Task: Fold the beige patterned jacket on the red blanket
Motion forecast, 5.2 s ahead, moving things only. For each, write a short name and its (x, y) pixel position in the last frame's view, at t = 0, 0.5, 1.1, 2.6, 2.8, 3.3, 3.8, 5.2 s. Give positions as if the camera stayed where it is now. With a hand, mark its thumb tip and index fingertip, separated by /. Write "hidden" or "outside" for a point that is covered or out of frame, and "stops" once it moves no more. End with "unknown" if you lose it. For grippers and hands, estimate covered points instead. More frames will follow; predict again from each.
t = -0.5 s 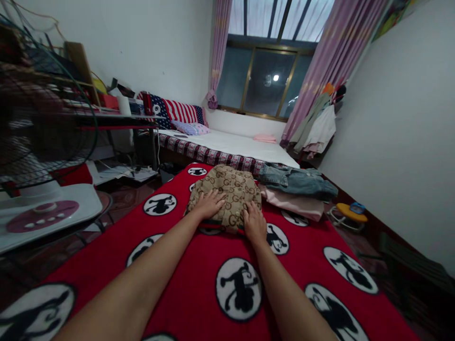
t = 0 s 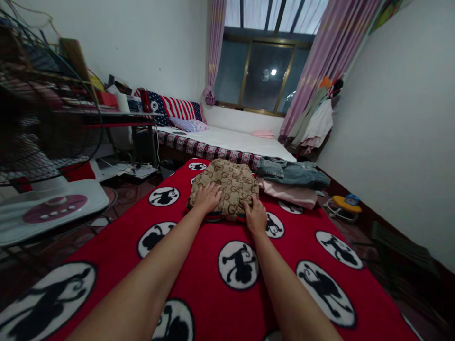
beige patterned jacket: (225, 189) (224, 188) (225, 191) (225, 198) (224, 200) stops
left hand: (220, 192)/(221, 187) (226, 213)/(217, 196) (194, 195)/(189, 193) (235, 210)/(232, 200) (235, 210)/(233, 200) (235, 203)/(229, 203) (224, 190)/(221, 182) (210, 188)/(191, 180)
right hand: (245, 202)/(253, 197) (249, 206)/(254, 198) (252, 214)/(259, 202) (254, 212)/(255, 207) (251, 198)/(253, 190) (253, 204)/(251, 195) (247, 201)/(249, 194) (239, 203)/(239, 197)

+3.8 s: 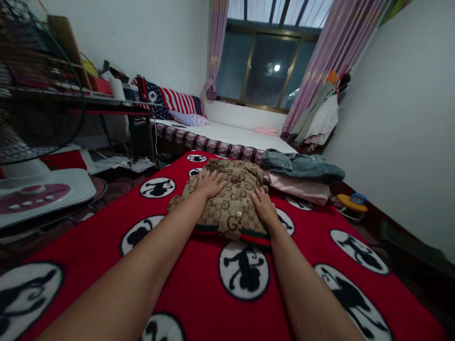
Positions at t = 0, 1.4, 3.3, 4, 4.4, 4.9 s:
beige patterned jacket: (227, 197) (226, 195) (240, 207) (245, 182) (248, 194) (240, 209)
left hand: (225, 182)/(223, 173) (210, 178)/(188, 170) (247, 203)/(255, 204) unknown
right hand: (251, 194)/(253, 187) (243, 195)/(242, 190) (262, 170)/(264, 170) (277, 165)/(287, 154) (283, 209)/(288, 207) (256, 198)/(258, 184)

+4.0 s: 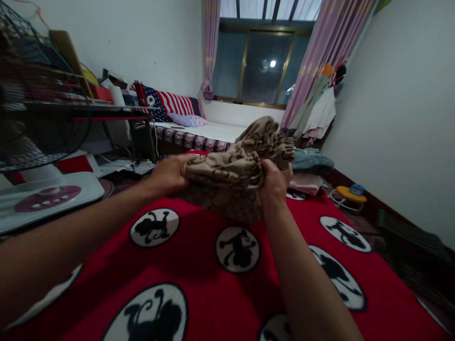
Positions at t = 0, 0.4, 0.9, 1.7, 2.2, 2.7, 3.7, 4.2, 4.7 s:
beige patterned jacket: (236, 173) (241, 185) (236, 200) (238, 201) (235, 202) stops
right hand: (263, 157)/(273, 147) (274, 198)/(279, 196) (249, 189)/(250, 177) (265, 192)/(276, 182) (266, 196)/(263, 198) (255, 173)/(246, 169) unknown

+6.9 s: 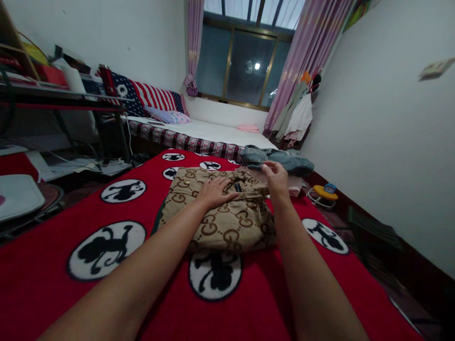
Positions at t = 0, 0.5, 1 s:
left hand: (237, 194)/(231, 181) (209, 189)/(205, 179) (183, 176)/(183, 176)
right hand: (262, 170)/(263, 166) (244, 188)/(260, 188) (242, 189)/(249, 183)

